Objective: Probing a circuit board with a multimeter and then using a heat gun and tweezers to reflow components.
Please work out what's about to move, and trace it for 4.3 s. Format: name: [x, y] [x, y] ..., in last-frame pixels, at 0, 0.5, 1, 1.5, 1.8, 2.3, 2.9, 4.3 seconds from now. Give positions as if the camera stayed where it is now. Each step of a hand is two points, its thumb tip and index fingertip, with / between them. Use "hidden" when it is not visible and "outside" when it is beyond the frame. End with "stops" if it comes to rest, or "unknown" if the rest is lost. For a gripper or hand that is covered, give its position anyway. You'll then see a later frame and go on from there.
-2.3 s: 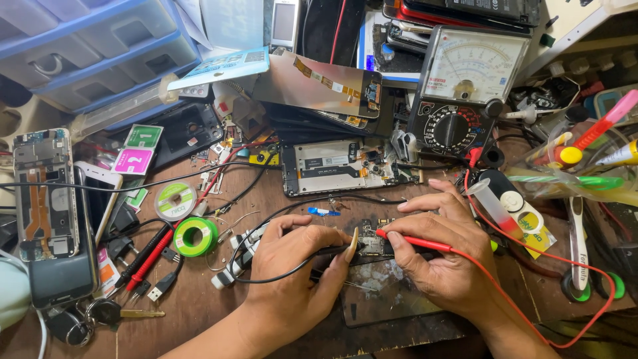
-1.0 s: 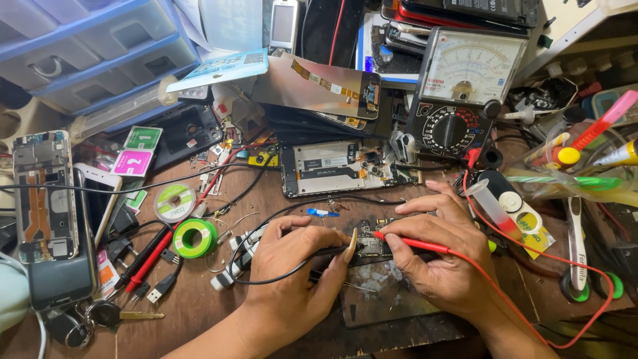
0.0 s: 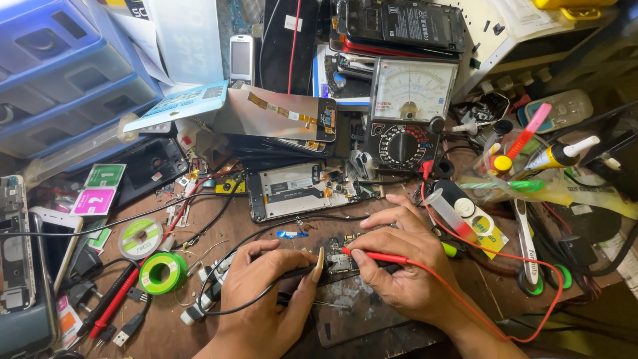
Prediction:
red multimeter probe: [376, 256] [374, 256] [372, 256] [372, 256] [385, 258] [458, 223] [462, 193] [466, 224]
black multimeter probe: [295, 272] [295, 273] [295, 274] [295, 272] [295, 273] [235, 245] [189, 185] [211, 200]
metal tweezers: [319, 303] [319, 303] [319, 303] [319, 303] [319, 303] [319, 303] [319, 303] [275, 290]
left hand: [312, 270]/[312, 263] [311, 269]/[310, 265] [311, 270]/[309, 264] [311, 269]/[310, 265] [311, 270]/[310, 264] [250, 248]/[234, 239] [149, 191]/[194, 198] [252, 282]/[260, 282]
right hand: [353, 250]/[352, 251] [355, 251]/[351, 251] [354, 254]/[350, 252] [354, 252]/[349, 252] [364, 250]/[356, 249] [449, 219]/[433, 210] [489, 191]/[453, 200] [460, 311]/[446, 311]

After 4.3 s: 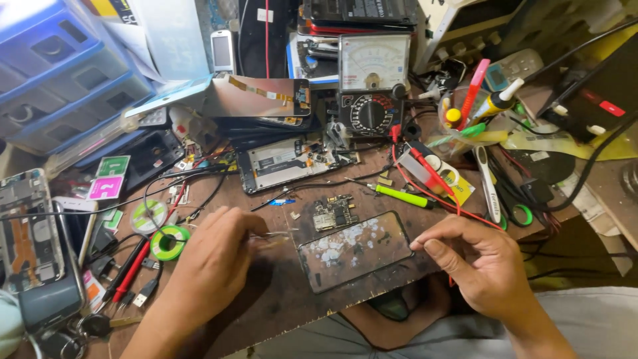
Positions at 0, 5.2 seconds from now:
metal tweezers: [267, 236] [249, 221]
left hand: [249, 239]/[256, 237] [268, 224]/[267, 217]
right hand: [429, 243]/[419, 246] [446, 132]/[432, 127]

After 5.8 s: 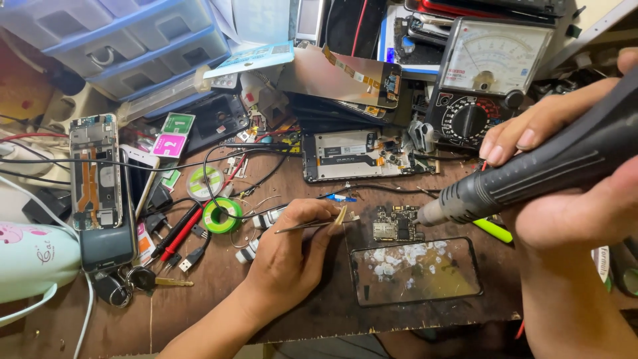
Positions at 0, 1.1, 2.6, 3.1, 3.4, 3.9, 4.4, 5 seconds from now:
metal tweezers: [314, 225] [350, 221] [349, 216] [349, 214] [352, 216] stops
black heat gun: [538, 170] [537, 160] [523, 166] stops
left hand: [329, 228]/[325, 214] [364, 219]/[367, 212] [364, 218]/[366, 208] [363, 216]/[368, 207] [366, 217]/[367, 207] stops
right hand: outside/[610, 59] [633, 171]/[589, 75] [602, 177]/[564, 85] stops

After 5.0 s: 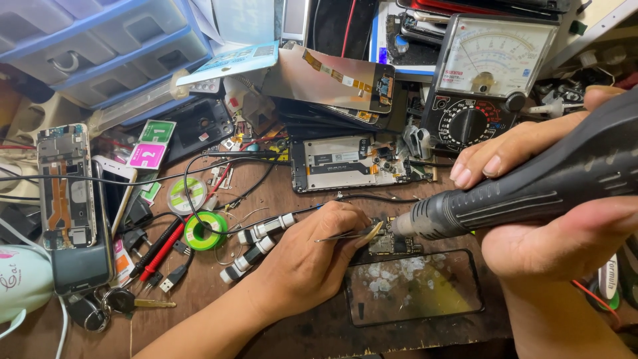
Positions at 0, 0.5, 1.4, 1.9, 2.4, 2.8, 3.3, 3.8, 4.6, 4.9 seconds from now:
metal tweezers: [346, 237] [347, 237] [330, 228] [323, 212] [321, 209] [322, 212] [315, 228] [324, 239] stops
black heat gun: [528, 188] [528, 189] [528, 191] [510, 177] [485, 143] [484, 175] [501, 187] [508, 189] stops
left hand: [361, 237]/[360, 226] [362, 238]/[361, 226] [349, 230]/[354, 219] [336, 222]/[331, 207] [342, 219]/[329, 208] [341, 224]/[333, 209] [342, 237]/[321, 224] [353, 242]/[339, 230] [353, 239]/[343, 226] [353, 240]/[344, 227]
right hand: [634, 217]/[576, 95] [630, 213]/[578, 95] [632, 217]/[572, 101] [604, 223]/[556, 64] [533, 178]/[493, 44] [554, 212]/[533, 77] [595, 220]/[572, 75] [597, 220]/[568, 85] [606, 220]/[570, 84] [600, 216]/[571, 88]

